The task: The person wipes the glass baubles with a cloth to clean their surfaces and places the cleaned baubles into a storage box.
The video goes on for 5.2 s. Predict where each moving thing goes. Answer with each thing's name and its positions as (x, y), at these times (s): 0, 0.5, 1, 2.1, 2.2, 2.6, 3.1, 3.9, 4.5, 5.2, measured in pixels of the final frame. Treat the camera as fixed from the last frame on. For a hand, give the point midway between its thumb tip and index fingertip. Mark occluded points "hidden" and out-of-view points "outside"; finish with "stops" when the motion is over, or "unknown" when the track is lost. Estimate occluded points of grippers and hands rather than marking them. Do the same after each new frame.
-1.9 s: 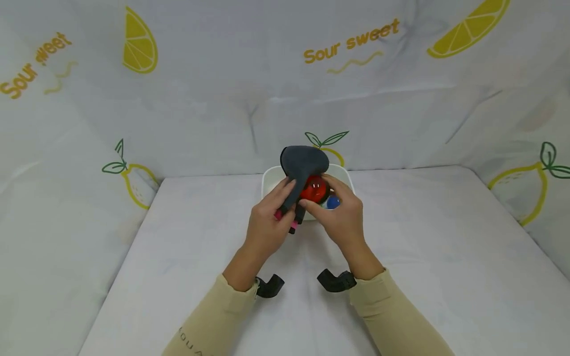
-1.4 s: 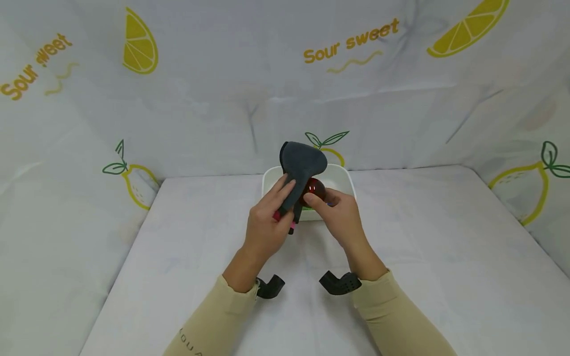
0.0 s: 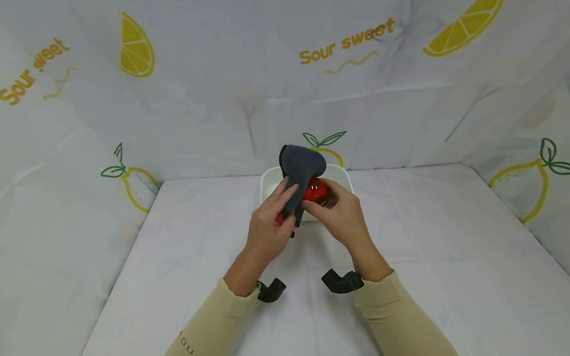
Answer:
red glass bauble: (316, 190) (309, 193) (319, 185) (313, 193) (312, 192) (312, 186) (317, 186) (310, 190) (304, 193) (318, 186)
gray and pink cloth: (296, 179) (294, 182) (297, 191) (295, 183) (294, 182) (294, 182) (296, 185) (293, 179) (289, 178) (297, 184)
right hand: (315, 192) (312, 195) (325, 182) (316, 191) (317, 189) (320, 189) (319, 189) (317, 190) (311, 195) (321, 185)

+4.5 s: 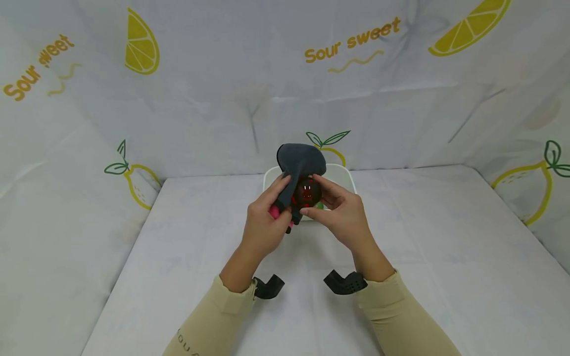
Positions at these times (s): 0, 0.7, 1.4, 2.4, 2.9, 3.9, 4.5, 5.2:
red glass bauble: (307, 192) (322, 185) (314, 198) (311, 186) (310, 194) (318, 190) (307, 195) (324, 183)
gray and pink cloth: (293, 177) (301, 183) (304, 182) (293, 178) (295, 182) (302, 179) (295, 180) (302, 187)
left hand: (295, 192) (305, 197) (302, 198) (299, 193) (296, 194) (303, 197) (295, 191) (305, 197)
right hand: (315, 194) (325, 185) (321, 195) (319, 186) (312, 194) (329, 184) (312, 190) (330, 182)

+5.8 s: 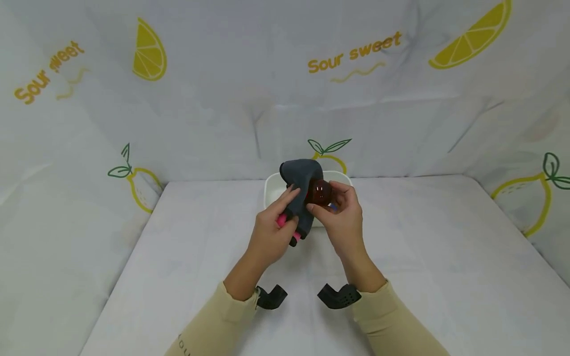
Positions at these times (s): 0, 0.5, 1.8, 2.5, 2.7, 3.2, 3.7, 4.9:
red glass bauble: (320, 193) (306, 205) (321, 194) (305, 203) (306, 203) (310, 198) (310, 198) (309, 203)
gray and pink cloth: (302, 193) (295, 187) (301, 192) (292, 187) (292, 186) (293, 183) (292, 186) (293, 192)
left hand: (305, 203) (294, 200) (304, 204) (292, 199) stops
right hand: (326, 194) (310, 202) (326, 192) (310, 206) (311, 204) stops

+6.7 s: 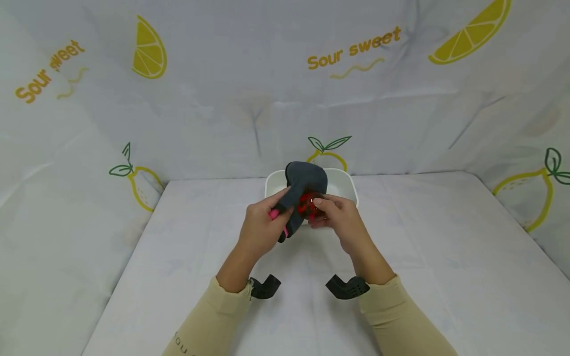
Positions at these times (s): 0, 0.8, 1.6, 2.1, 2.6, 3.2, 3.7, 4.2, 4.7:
red glass bauble: (311, 206) (310, 199) (314, 197) (309, 196) (316, 196) (313, 195) (307, 198) (311, 193) (307, 199)
gray and pink cloth: (297, 190) (292, 192) (292, 196) (288, 200) (292, 195) (290, 191) stops

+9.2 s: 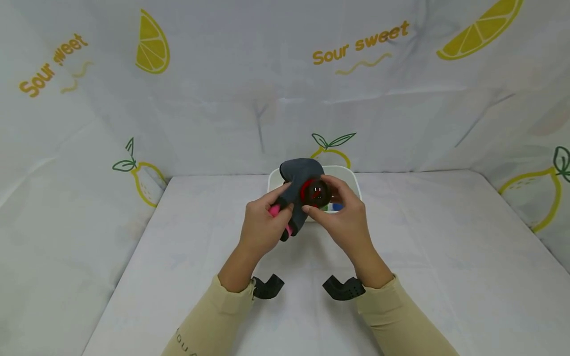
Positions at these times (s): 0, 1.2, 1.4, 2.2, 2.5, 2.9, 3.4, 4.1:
red glass bauble: (317, 194) (316, 195) (311, 198) (323, 190) (317, 195) (307, 203) (320, 191) (292, 199)
gray and pink cloth: (294, 191) (293, 193) (290, 195) (297, 194) (296, 193) (288, 194) (293, 198) (265, 190)
left hand: (299, 194) (300, 196) (300, 197) (301, 197) (299, 196) (293, 196) (294, 197) (257, 189)
right hand: (319, 193) (319, 195) (314, 199) (326, 191) (322, 193) (311, 205) (324, 190) (297, 196)

